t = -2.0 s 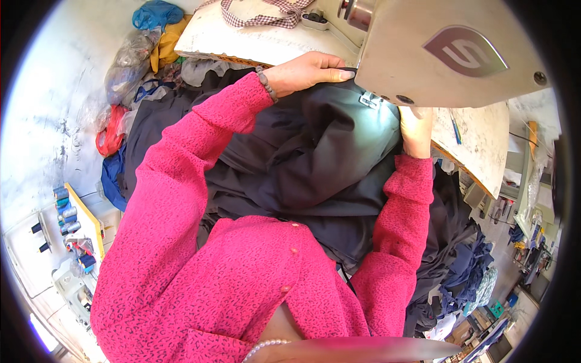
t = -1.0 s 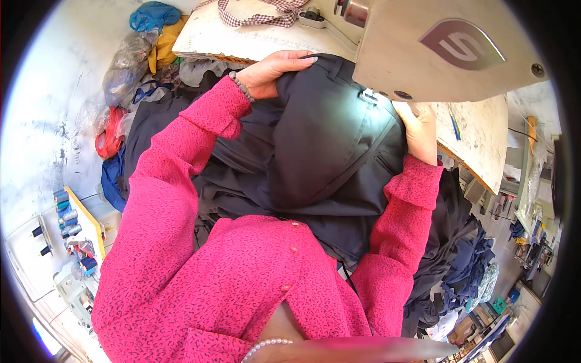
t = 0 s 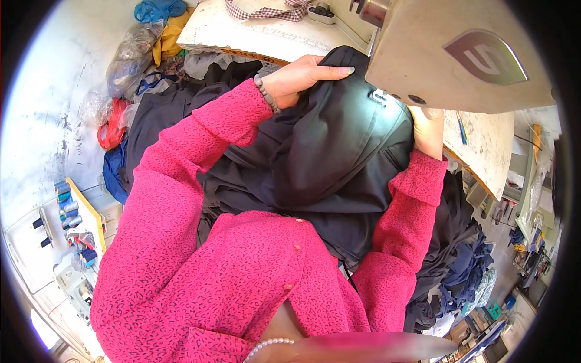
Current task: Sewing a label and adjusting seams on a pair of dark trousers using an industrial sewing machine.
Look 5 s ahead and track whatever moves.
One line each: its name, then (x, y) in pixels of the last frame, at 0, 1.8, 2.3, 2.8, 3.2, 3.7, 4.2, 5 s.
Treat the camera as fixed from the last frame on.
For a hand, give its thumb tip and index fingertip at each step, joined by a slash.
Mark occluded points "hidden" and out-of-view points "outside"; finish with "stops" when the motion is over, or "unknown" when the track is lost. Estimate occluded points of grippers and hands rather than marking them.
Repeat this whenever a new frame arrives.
right hand: (407, 95)/(408, 88) (407, 110)/(406, 103) (401, 123)/(410, 112) (394, 121)/(402, 121) (388, 122)/(391, 133) (410, 108)/(410, 111) (413, 108)/(415, 108) (411, 101)/(411, 101)

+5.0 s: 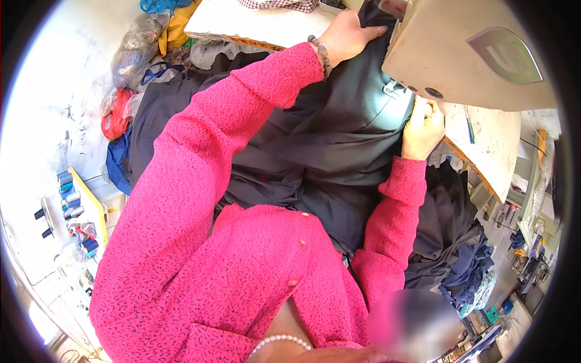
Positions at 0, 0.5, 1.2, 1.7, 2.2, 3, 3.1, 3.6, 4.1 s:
dark trousers: (327, 150) (326, 150) (326, 148) (335, 144) (343, 185) (310, 170) (301, 165) (324, 177) (424, 306)
left hand: (383, 32)/(384, 24) (378, 34)/(379, 26) (381, 33)/(380, 23) (368, 42)/(368, 31) (328, 195)/(345, 154) (268, 205)/(283, 169) (245, 192)/(256, 160) (294, 140)/(312, 124) (440, 276)/(456, 284)
right hand: (422, 97)/(422, 97) (417, 99)/(424, 95) (418, 98)/(420, 97) (424, 105)/(426, 109) (391, 197)/(406, 186) (329, 101)/(345, 83) (327, 96)/(341, 74) (351, 158)/(357, 152) (438, 323)/(455, 314)

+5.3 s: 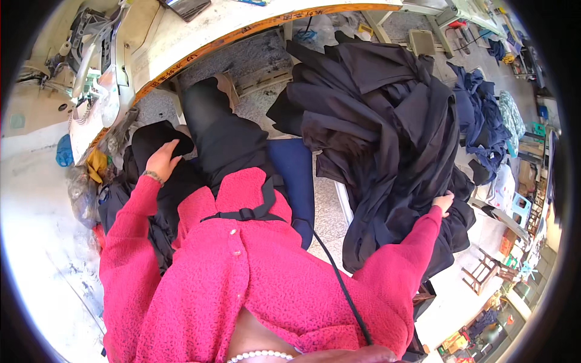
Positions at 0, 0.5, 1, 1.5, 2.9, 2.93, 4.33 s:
dark trousers: (409, 163) (233, 125) stops
dark trousers: (116, 204) (116, 204) (116, 204) (122, 243) (170, 169) (173, 164) (179, 154)
left hand: (179, 156)/(179, 139) (148, 169)/(143, 157) (144, 210)/(140, 209) (125, 237)/(115, 244) (218, 185)/(219, 155) (224, 187)/(225, 155) (197, 175)/(190, 173)
right hand: (449, 196)/(453, 193) (403, 105)/(427, 106) (411, 18)/(407, 16) (290, 103)/(292, 102) (254, 98)/(254, 94) (266, 96)/(266, 91) (266, 102)/(274, 101)

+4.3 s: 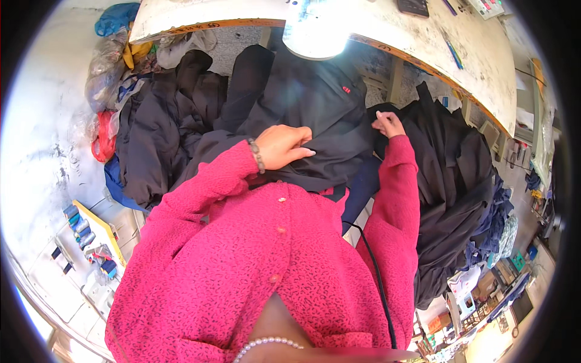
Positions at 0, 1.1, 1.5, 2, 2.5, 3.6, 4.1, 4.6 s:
dark trousers: (304, 118) (305, 149) (290, 128) (283, 121) (294, 110) (294, 114) stops
left hand: (312, 153)/(302, 143) (249, 109)/(243, 109) (230, 76)/(230, 76) (325, 152)/(320, 148) (323, 155)/(337, 144) (331, 159)/(338, 147) (322, 166)/(333, 157) (321, 168)/(331, 155)
right hand: (380, 115)/(383, 117) (420, 87)/(419, 80) (363, 127)/(367, 116) (353, 145)/(360, 144) (346, 143)/(352, 138) (346, 138)/(348, 133) (339, 142)/(343, 135) (341, 152)/(344, 152)

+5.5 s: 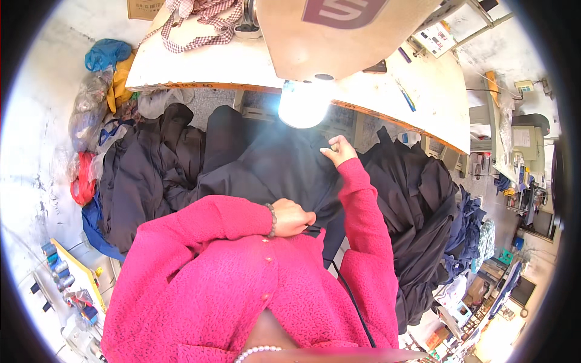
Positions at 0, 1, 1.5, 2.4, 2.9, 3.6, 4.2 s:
dark trousers: (277, 172) (295, 219) (276, 167) (279, 153) (280, 147) stops
left hand: (304, 226)/(309, 220) (329, 213)/(312, 193) (266, 87)/(272, 94) (278, 68)/(272, 67) (280, 65)/(281, 57) (309, 115)/(307, 68) (319, 114)/(318, 68)
right hand: (321, 152)/(332, 146) (446, 187)/(448, 173) (353, 108)/(345, 106) (332, 91)/(336, 73) (337, 75)/(336, 63) (333, 76)/(332, 62) unknown

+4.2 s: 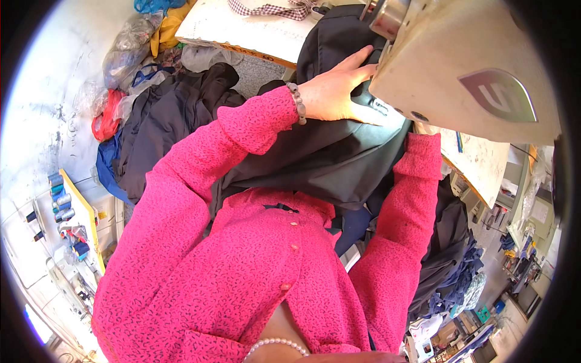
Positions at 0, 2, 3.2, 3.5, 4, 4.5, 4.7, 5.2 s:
dark trousers: (327, 150) (322, 157) (310, 169) (318, 172) (303, 160) (312, 156) stops
left hand: (375, 126)/(386, 77) (361, 134)/(358, 69) (297, 119)/(287, 117) (328, 151)/(323, 140) (333, 108)/(319, 111) (347, 89)/(333, 97) stops

